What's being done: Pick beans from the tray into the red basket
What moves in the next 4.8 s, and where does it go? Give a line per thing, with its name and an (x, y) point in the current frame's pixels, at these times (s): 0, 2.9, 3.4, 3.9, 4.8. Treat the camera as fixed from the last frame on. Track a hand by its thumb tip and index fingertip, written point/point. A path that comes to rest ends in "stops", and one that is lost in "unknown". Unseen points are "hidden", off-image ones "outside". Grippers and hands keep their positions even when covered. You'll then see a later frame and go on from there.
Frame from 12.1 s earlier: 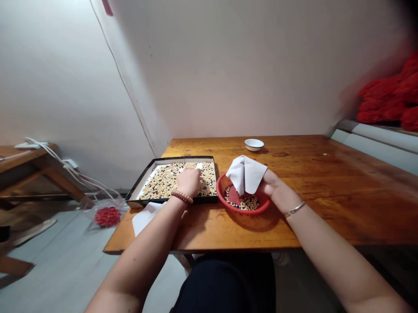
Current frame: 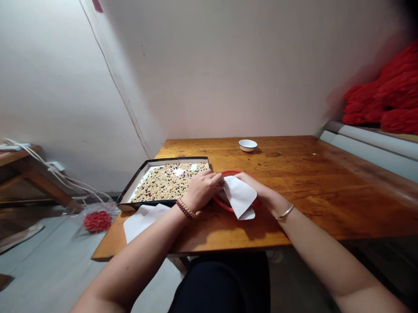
white paper tissue: (239, 196) (238, 175) (234, 179) (233, 179) (226, 182)
right hand: (224, 192)/(231, 191) (247, 156)/(234, 163) (237, 164)/(231, 166) (235, 168)/(232, 170) (235, 163)/(233, 170)

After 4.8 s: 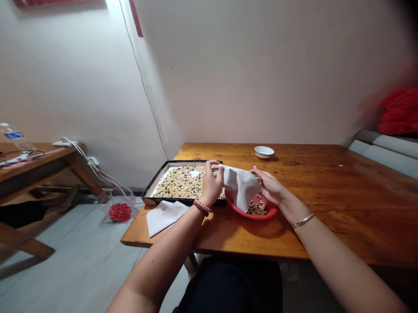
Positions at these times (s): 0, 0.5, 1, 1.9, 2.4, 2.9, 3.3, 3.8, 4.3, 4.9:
white paper tissue: (241, 185) (249, 181) (244, 177) (255, 186) (249, 180) (267, 168) (252, 177) (247, 183) (247, 183) (248, 178)
left hand: (222, 166)/(219, 165) (227, 167)/(224, 166) (224, 176)/(229, 156) (235, 175)/(242, 179) (227, 172)/(218, 153) (242, 186)/(241, 189) (226, 179)/(224, 177) (206, 182)/(207, 183) (205, 183)/(205, 183) (228, 175)/(229, 176)
right hand: (251, 167)/(248, 175) (258, 166)/(250, 170) (252, 173)/(246, 170) (258, 175)/(255, 171) (254, 179)/(257, 178) (282, 155)/(271, 158) (258, 170)/(256, 159) (254, 174)/(253, 174) (254, 176)/(254, 178) (249, 174)/(251, 160)

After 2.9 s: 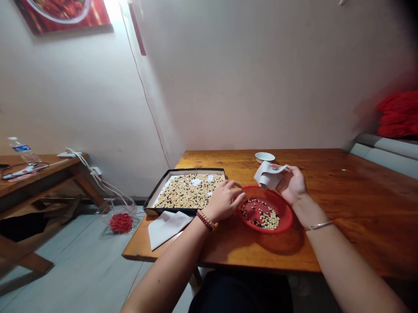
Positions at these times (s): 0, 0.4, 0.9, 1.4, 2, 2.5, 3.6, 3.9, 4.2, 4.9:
white paper tissue: (270, 175) (254, 185) (250, 191) (250, 191) (251, 186) (250, 182) (253, 203) (254, 206) (252, 205) (245, 194)
left hand: (245, 194)/(244, 197) (229, 187)/(227, 185) (209, 190)/(210, 191) (207, 191)/(208, 191) (231, 183)/(231, 184) (238, 187)/(237, 190) (240, 190)/(239, 195) (242, 190)/(237, 196) (241, 189)/(237, 193) (213, 191)/(214, 193)
right hand: (283, 162)/(273, 165) (260, 178)/(258, 167) (256, 181)/(256, 181) (256, 183)/(257, 185) (252, 182)/(253, 167) (252, 184)/(249, 180) (241, 192)/(239, 189) (243, 192)/(239, 193) (243, 191)/(242, 195) (246, 186)/(246, 191)

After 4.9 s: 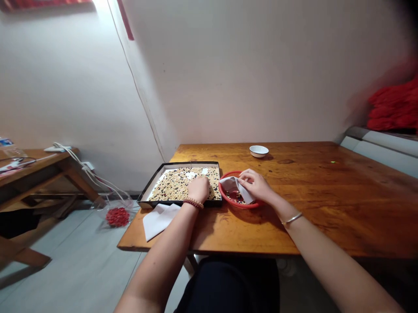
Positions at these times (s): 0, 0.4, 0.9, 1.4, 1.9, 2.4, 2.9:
white paper tissue: (238, 187) (239, 186) (237, 187) (240, 178) (240, 189) (234, 187) (235, 182)
left hand: (207, 185)/(208, 186) (226, 177)/(224, 175) (228, 179)/(228, 177) (230, 186)/(229, 179) (227, 175)/(226, 179) (221, 169)/(217, 181) (234, 182)/(220, 161)
right hand: (238, 179)/(239, 183) (240, 176)/(237, 180) (239, 180)/(237, 179) (247, 171)/(243, 170) (239, 178)/(244, 187) (235, 190)/(230, 181) (239, 174)/(235, 168)

